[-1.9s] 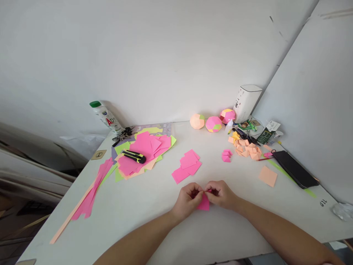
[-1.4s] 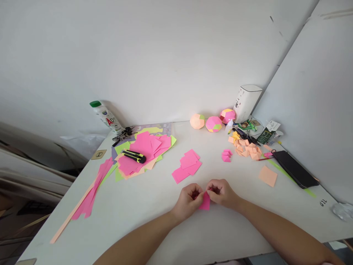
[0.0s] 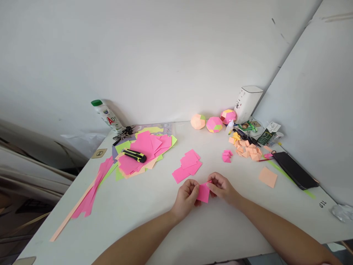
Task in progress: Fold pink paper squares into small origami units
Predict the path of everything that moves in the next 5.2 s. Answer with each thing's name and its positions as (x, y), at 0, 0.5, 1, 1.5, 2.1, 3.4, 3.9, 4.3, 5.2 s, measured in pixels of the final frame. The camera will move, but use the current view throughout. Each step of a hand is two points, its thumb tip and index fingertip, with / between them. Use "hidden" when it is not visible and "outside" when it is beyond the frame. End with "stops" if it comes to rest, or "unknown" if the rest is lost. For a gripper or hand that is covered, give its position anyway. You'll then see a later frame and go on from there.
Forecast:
pink paper square: (204, 193) (203, 189) (205, 193) (207, 193) (204, 185) (203, 183) stops
left hand: (200, 184)/(198, 189) (197, 182)/(198, 185) (205, 192)/(203, 183) (206, 192)/(203, 185) (205, 189)/(201, 180) (200, 182)/(204, 189) (203, 185)/(206, 188) stops
right hand: (207, 184)/(209, 185) (206, 186)/(210, 188) (207, 185)/(211, 191) (208, 183)/(217, 191) (207, 185)/(208, 187) (205, 187)/(202, 188) (205, 188)/(205, 189) (206, 186)/(207, 190) (205, 186)/(207, 191)

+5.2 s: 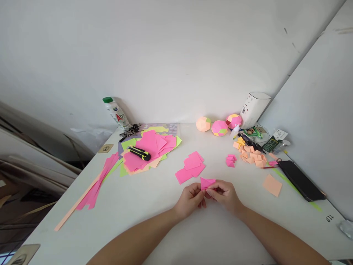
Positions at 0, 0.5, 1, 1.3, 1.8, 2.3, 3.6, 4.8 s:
left hand: (208, 189)/(208, 193) (205, 187)/(206, 192) (205, 186)/(206, 192) (205, 185)/(205, 191) (202, 182)/(204, 191) (202, 183)/(204, 193) (204, 186)/(207, 194) (206, 187)/(209, 196)
right hand: (208, 190)/(210, 195) (209, 188)/(213, 181) (209, 188)/(209, 191) (209, 188)/(210, 194) stops

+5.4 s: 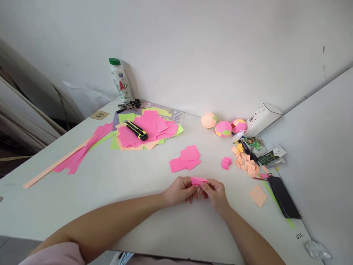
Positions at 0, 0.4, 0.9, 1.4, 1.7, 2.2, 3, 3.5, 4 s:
left hand: (201, 185)/(199, 193) (201, 187)/(200, 193) (201, 186)/(198, 194) (201, 185)/(196, 197) (201, 188)/(200, 191) (201, 193)/(195, 193) (198, 190)/(198, 189) (198, 184)/(191, 184) (197, 181)/(190, 184)
right hand: (201, 182)/(203, 192) (202, 182)/(203, 192) (202, 182)/(203, 192) (202, 182)/(202, 193) (201, 183)/(203, 193) (199, 192)/(201, 196) (204, 190)/(205, 191) (205, 186)/(206, 189) (208, 186)/(209, 181)

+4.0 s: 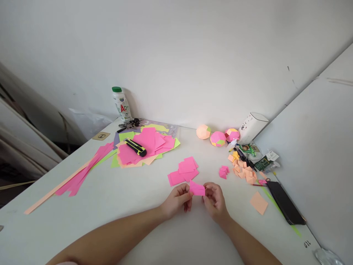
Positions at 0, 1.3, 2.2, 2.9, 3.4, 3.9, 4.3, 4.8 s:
pink paper square: (197, 189) (199, 198) (196, 202) (197, 200) stops
left hand: (194, 192)/(189, 196) (193, 188)/(191, 194) (197, 198)/(199, 193) (198, 198)/(204, 199) (199, 199)/(203, 204) (198, 200)/(200, 207) (198, 198)/(201, 198) (198, 198)/(197, 193)
right hand: (206, 196)/(206, 190) (201, 194)/(200, 199) (199, 199)/(201, 205) (199, 197)/(202, 194) (200, 196)/(201, 197) (201, 196)/(202, 199) (203, 192)/(199, 193) (200, 196)/(197, 195)

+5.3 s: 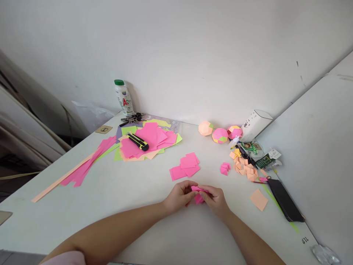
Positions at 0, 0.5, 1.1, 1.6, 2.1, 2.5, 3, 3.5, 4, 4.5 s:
pink paper square: (199, 194) (199, 197) (199, 196) (199, 197) (199, 196) (198, 201) (198, 199) (200, 202) (198, 200) (198, 197)
left hand: (199, 191)/(198, 188) (199, 190)/(197, 191) (198, 188)/(194, 192) (198, 188)/(193, 192) (193, 182)/(190, 188) (199, 192)/(194, 195) (195, 190)/(191, 193) (198, 194)/(194, 198) (198, 192)/(191, 196) (197, 187)/(193, 191)
right hand: (200, 192)/(196, 188) (200, 192)/(195, 190) (200, 191)/(196, 192) (200, 192)/(196, 192) (201, 190)/(196, 191) (199, 194)/(194, 196) (199, 194)/(194, 195) (199, 196)/(197, 198) (203, 196)/(203, 198) (203, 190)/(203, 191)

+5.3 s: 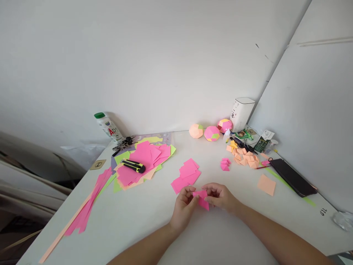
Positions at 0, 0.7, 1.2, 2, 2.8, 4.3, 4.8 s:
left hand: (198, 194)/(195, 191) (200, 199)/(202, 191) (201, 200)/(203, 191) (202, 198)/(206, 195) (202, 199)/(206, 198) (203, 199)/(206, 201) (201, 197)/(203, 202)
right hand: (205, 199)/(201, 190) (204, 201)/(205, 197) (205, 199)/(209, 201) (205, 197)/(208, 198) (206, 194)/(207, 195) (208, 192)/(209, 194) (208, 189)/(209, 195)

